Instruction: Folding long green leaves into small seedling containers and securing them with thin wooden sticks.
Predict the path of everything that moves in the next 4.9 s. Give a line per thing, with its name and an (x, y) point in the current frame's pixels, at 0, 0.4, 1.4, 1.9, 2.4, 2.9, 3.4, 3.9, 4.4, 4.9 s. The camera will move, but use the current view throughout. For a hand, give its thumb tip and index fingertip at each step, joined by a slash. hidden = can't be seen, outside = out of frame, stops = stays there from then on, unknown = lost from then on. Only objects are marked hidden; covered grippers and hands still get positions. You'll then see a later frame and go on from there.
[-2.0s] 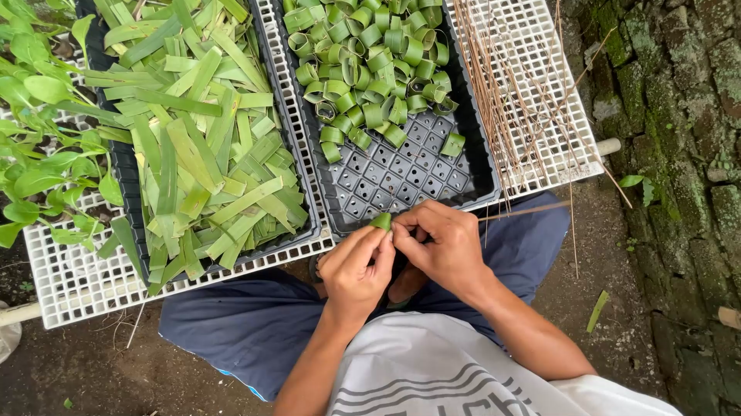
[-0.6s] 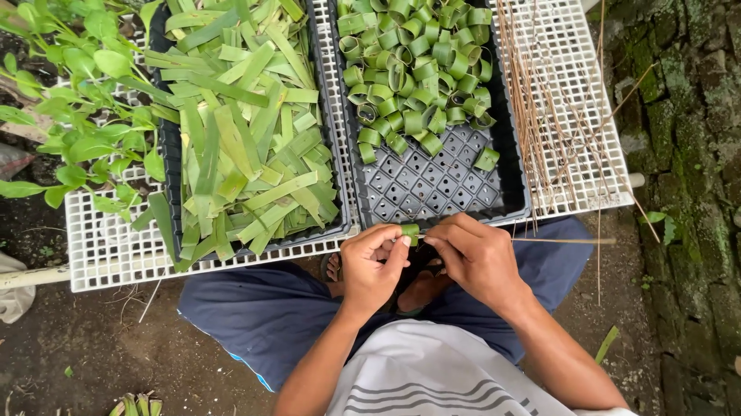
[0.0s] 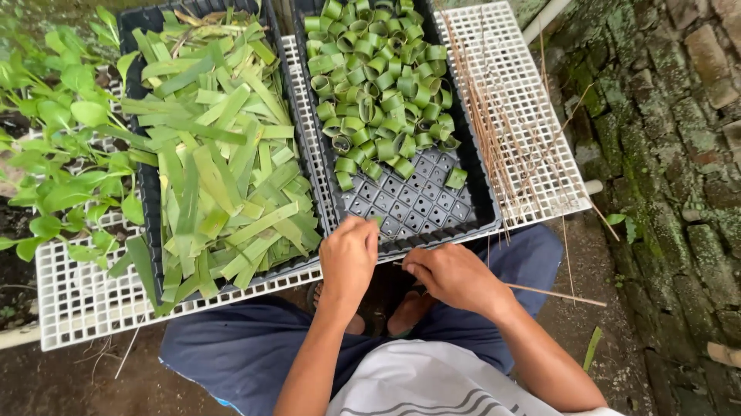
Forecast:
long thin wooden stick: hidden hidden hidden hidden hidden hidden (487, 155) (517, 153) (275, 184) (264, 222)
thin brown wooden stick: (556, 173) (556, 173) (556, 173) (556, 173) (610, 170) (551, 170) (548, 170) (548, 170) hidden hidden
left hand: (373, 227)/(374, 218) (420, 250)/(423, 249) (319, 245)/(311, 224) (334, 244)/(330, 225) (349, 246)/(347, 228) (351, 252)/(350, 233) (348, 254)/(348, 235) (371, 255)/(372, 235) (384, 242)/(388, 227) (337, 236)/(340, 226)
right hand: (409, 260)/(410, 270) (420, 254)/(412, 248) (584, 205)/(581, 207) (549, 235)/(541, 247) (588, 232)/(584, 235) (554, 235)/(545, 238) (499, 250)/(496, 254) (529, 269)/(516, 266) (461, 312)/(450, 318) (455, 275)/(451, 271)

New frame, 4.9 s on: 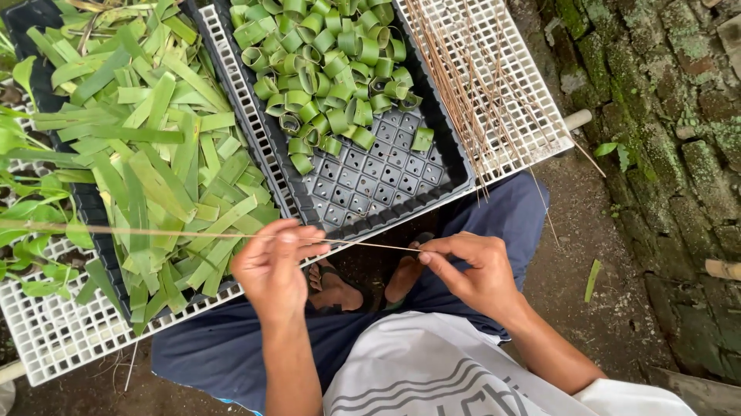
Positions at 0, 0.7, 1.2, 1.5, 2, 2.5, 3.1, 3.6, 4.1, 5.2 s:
long thin wooden stick: (203, 233) (213, 233) (309, 191) (390, 100) (440, 116) (401, 121) (389, 86) stops
left hand: (290, 233)/(294, 220) (263, 237)/(268, 225) (340, 192)/(356, 202) (399, 229)/(400, 208) (371, 267)/(376, 250) (331, 263)/(335, 249) (209, 210)/(218, 168) (138, 189)/(118, 158) (166, 175)/(173, 172) (171, 128)/(164, 117)
right hand: (423, 253)/(418, 250) (427, 262)/(426, 266) (439, 255)/(437, 254) (436, 250)/(432, 244) (474, 233)/(466, 229) (432, 263)/(424, 262) (448, 253)/(438, 246) (434, 243)/(423, 225) (281, 291)/(281, 280) (307, 244)/(300, 234)

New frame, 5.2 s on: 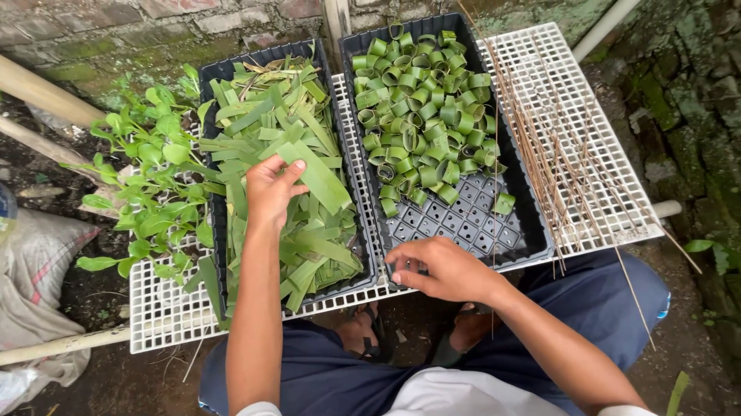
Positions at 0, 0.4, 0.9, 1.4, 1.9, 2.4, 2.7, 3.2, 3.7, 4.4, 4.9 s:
broad green leaf strip: (323, 176) (322, 190) (328, 185) (376, 187) (399, 167) (397, 201) (402, 204) (414, 200) (423, 202) (427, 209) (427, 202)
pale green leaf strip: (310, 183) (307, 198) (312, 195) (306, 189) (257, 200) stops
left hand: (299, 163)/(296, 154) (292, 175)/(290, 166) (297, 172)/(298, 164) (306, 177)/(305, 180) (318, 173)/(316, 160) (389, 191)/(391, 188) (392, 195)/(391, 185) (398, 190)/(407, 181) (406, 192)/(421, 188) (403, 201)/(422, 203) (408, 200)/(411, 197)
right hand: (395, 278)/(390, 268) (390, 282)/(383, 274) (398, 289)/(390, 280) (386, 213)/(396, 186) (428, 202)/(414, 196) (419, 218)/(411, 216) (419, 224)/(413, 229) (415, 210)/(419, 215) (423, 211)/(429, 219) (431, 207)/(419, 207) (432, 202)/(427, 205)

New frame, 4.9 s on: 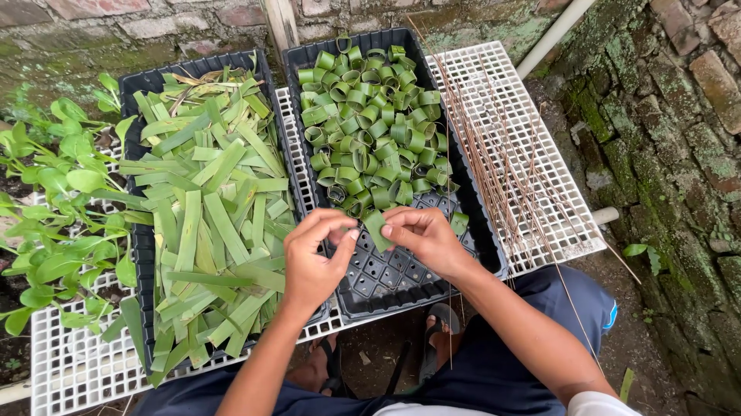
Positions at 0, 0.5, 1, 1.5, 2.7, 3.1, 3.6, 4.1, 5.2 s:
long thin wooden stick: (448, 168) (448, 168) (448, 168) (448, 168) hidden (519, 333) (520, 331) (518, 337) (528, 323)
broad green leaf strip: (377, 230) (365, 229) (369, 232) (365, 237) (367, 246) (375, 243) (384, 248) (381, 255) (386, 254)
left hand: (356, 230)/(358, 227) (361, 238)/(363, 240) (372, 251)/(370, 235) (367, 250)/(367, 235) (375, 260)/(379, 254) (380, 250)/(382, 241) (387, 259)/(388, 245) (381, 267)/(386, 255) (386, 266)/(391, 254)
right hand: (382, 230)/(377, 233) (369, 245)/(367, 233) (375, 242)/(374, 244) (373, 250)/(372, 248) (506, 320)/(487, 289) (405, 263)/(400, 261) (402, 266)/(401, 266) (398, 268)/(396, 271) (403, 264)/(400, 267)

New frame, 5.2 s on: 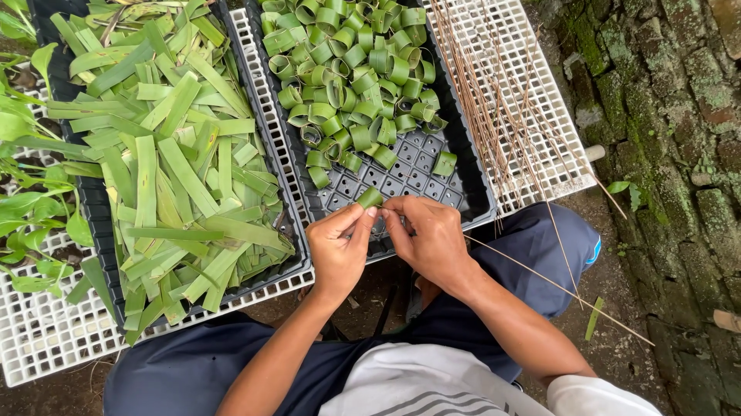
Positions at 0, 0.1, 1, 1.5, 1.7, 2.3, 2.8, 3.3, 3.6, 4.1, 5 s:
long thin wooden stick: (518, 263) (520, 263) (537, 273) (524, 269) (531, 272) (529, 268) (534, 263) (538, 262) (534, 261) (536, 263) (526, 261)
broad green leaf strip: (369, 199) (372, 199) (382, 199) (382, 204) (385, 208) (389, 222) (389, 226) (394, 230) (392, 231) (397, 230) (381, 214)
left hand: (369, 211)/(374, 198) (375, 211)/(379, 195) (375, 217)/(376, 198) (375, 215)/(385, 210) (377, 218)/(388, 215) (382, 234)/(388, 235) (382, 234)/(383, 239) (391, 241)/(383, 251) (387, 239)/(382, 253) (391, 241)/(390, 250) (383, 225)/(385, 231)
right hand: (388, 209)/(384, 212) (391, 208)/(387, 211) (393, 207)/(391, 209) (392, 213)/(390, 212) (392, 216)/(389, 217) (394, 229)/(400, 239) (394, 231)/(398, 242) (397, 235)/(401, 243) (401, 240)/(401, 244) (402, 239)/(401, 244) (408, 233)/(402, 236)

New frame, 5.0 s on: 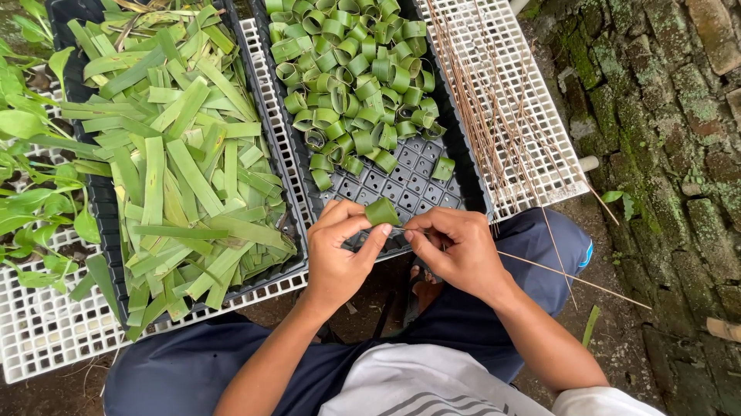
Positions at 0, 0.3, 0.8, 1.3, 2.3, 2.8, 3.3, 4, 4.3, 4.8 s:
long thin wooden stick: (521, 259) (518, 253) (511, 267) (502, 294) (502, 294) (511, 274) (515, 262) (518, 270) (518, 271) (523, 277)
broad green leaf strip: (382, 213) (385, 213) (386, 215) (393, 224) (377, 213) (377, 215) (381, 220) (382, 220) (382, 219) (374, 212)
left hand: (384, 222)/(386, 229) (389, 222)/(379, 236) (388, 226)/(380, 241) (398, 233)/(390, 244) (380, 228)/(385, 228) (376, 225)/(380, 228) (382, 230)/(389, 237) (386, 229)/(386, 242) (386, 229)/(384, 240) (374, 221)/(379, 233)
right hand: (408, 231)/(402, 234) (411, 226)/(406, 226) (412, 226)/(409, 231) (428, 217)/(418, 234) (401, 229)/(403, 235) (412, 233)/(408, 233) (410, 237)/(406, 238) stops

